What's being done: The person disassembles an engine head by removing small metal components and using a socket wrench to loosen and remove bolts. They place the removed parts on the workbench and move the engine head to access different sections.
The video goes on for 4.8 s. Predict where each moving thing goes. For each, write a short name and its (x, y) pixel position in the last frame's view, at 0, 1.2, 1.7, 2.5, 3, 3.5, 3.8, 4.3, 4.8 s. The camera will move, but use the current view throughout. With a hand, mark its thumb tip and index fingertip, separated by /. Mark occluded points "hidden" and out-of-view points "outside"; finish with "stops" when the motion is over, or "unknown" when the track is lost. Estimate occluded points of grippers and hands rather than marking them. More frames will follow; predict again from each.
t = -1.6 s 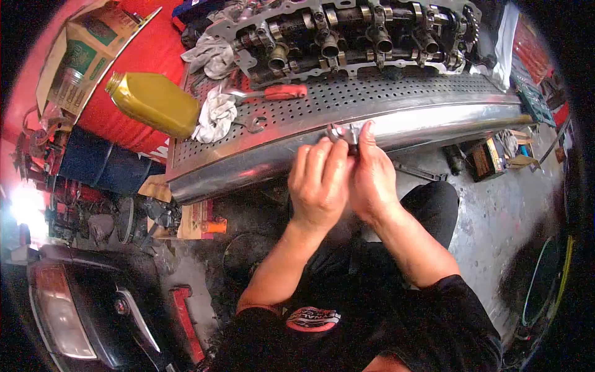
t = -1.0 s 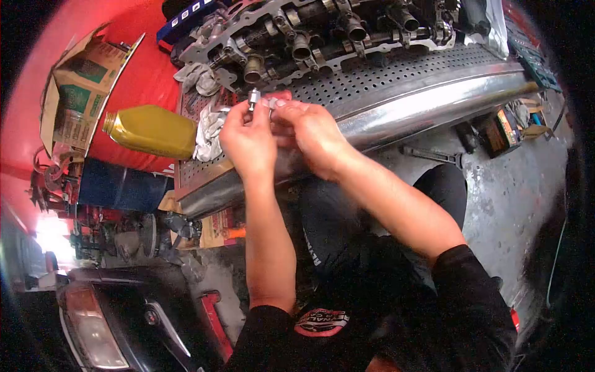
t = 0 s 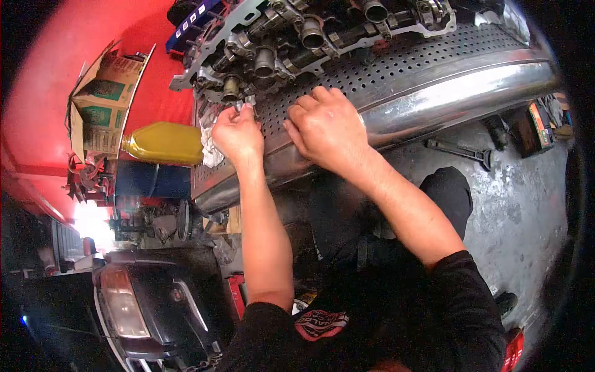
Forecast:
small metal camshaft cap with bolts: (244, 104) (255, 122) (249, 126) hidden hidden hidden hidden hidden hidden
left hand: (247, 103)/(246, 108) (217, 120)/(248, 130) (234, 122)/(247, 135) (251, 100)/(248, 111) (249, 97)/(245, 111) (251, 99)/(248, 110) (248, 100)/(245, 113) (249, 99)/(245, 111) (252, 94)/(243, 110)
right hand: (293, 125)/(301, 120) (264, 135)/(280, 122) (260, 136)/(273, 129) (268, 113)/(274, 112) (268, 110)/(273, 112) (268, 112)/(272, 112) (263, 111)/(274, 110) (270, 113)/(274, 111) (266, 110)/(272, 102)

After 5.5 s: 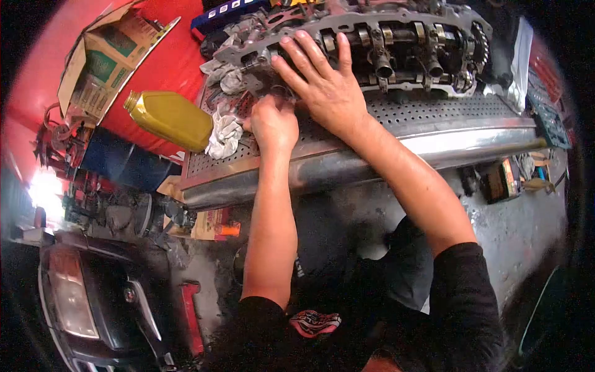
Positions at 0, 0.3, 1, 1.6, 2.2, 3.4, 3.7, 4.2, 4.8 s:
left hand: (286, 101)/(281, 104) (285, 101)/(281, 106) (284, 100)/(277, 104) (285, 102)/(279, 107) (291, 113)/(285, 113) (240, 115)/(227, 101) (232, 107)/(227, 103) (239, 100)/(232, 96) (209, 111)/(216, 117)

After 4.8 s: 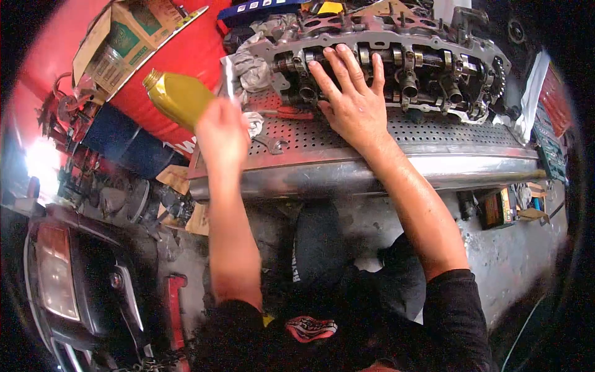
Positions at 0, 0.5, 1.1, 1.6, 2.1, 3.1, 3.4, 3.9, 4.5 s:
engine cylinder head: (381, 70) (383, 69) (387, 68) (389, 66) (396, 67) (394, 70) (391, 70) (390, 66) (393, 62)
chrome socket extension bar: (228, 82) (307, 127) (303, 129) (306, 137) (300, 136) (304, 132) (301, 136) (302, 135) (307, 135)
left hand: (236, 101)/(242, 109) (306, 135)/(313, 138) (304, 135)/(302, 126) (298, 132)/(307, 127) (293, 135)/(306, 132) (308, 138)/(303, 128) (294, 133)/(299, 128) (287, 132)/(300, 131) (296, 135)/(310, 137)

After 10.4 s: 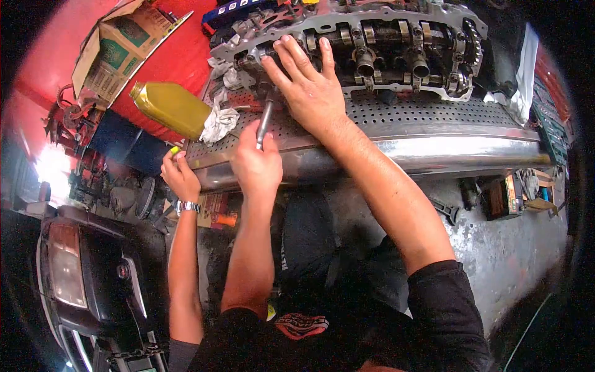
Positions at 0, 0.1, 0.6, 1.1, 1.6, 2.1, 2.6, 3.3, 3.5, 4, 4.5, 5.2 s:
chrome socket extension bar: (264, 122) (262, 124) (264, 119) (271, 131) (275, 129) (276, 143) (271, 142) (270, 136) (271, 137) (270, 136) (270, 137) (270, 146)
left hand: (263, 128)/(269, 124) (265, 128)/(261, 121) (268, 127)/(258, 129) (266, 147)/(275, 155) (273, 140)/(269, 138) (261, 151)/(268, 155) (281, 169)/(263, 160) (263, 159)/(267, 165) (269, 165)/(255, 156) (262, 165)/(253, 157) (263, 162)/(261, 160) (265, 155)/(254, 150)
right hand: (289, 86)/(268, 60) (290, 86)/(269, 60) (287, 86)/(268, 61) (304, 98)/(300, 79) (294, 127)/(299, 116) (273, 119)/(287, 110) (286, 162)/(263, 147) (276, 156)/(264, 141) (269, 159)/(256, 145) (268, 157)/(259, 144) (272, 160)/(263, 147) (278, 148)/(261, 125)

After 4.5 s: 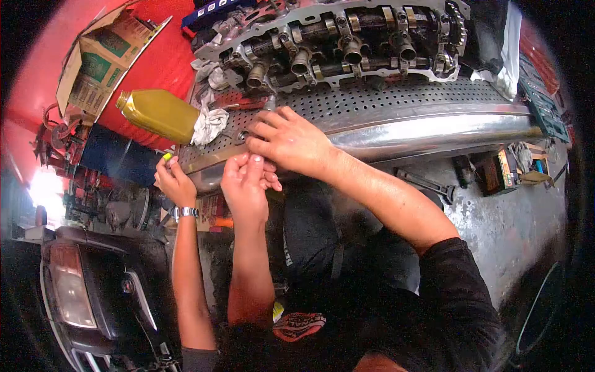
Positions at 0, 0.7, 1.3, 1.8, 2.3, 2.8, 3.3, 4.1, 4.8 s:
chrome socket extension bar: (262, 133) (263, 141) (268, 145) (245, 140) (230, 142) (235, 155) (240, 154) (225, 157) (201, 72)
left hand: (258, 158)/(255, 157) (259, 151)/(248, 147) (259, 149)/(265, 157) (240, 160)/(253, 164) (232, 167)/(242, 165) (249, 167)/(253, 163) (252, 167)/(255, 162) (235, 173)/(237, 173) (212, 73)/(218, 77)
right hand: (266, 155)/(256, 143) (272, 143)/(252, 121) (279, 150)/(267, 128) (268, 100)/(278, 103) (263, 98)/(280, 100) (275, 101)/(283, 99) (269, 102)/(280, 103) (436, 49)/(468, 43) (468, 42)/(462, 37)

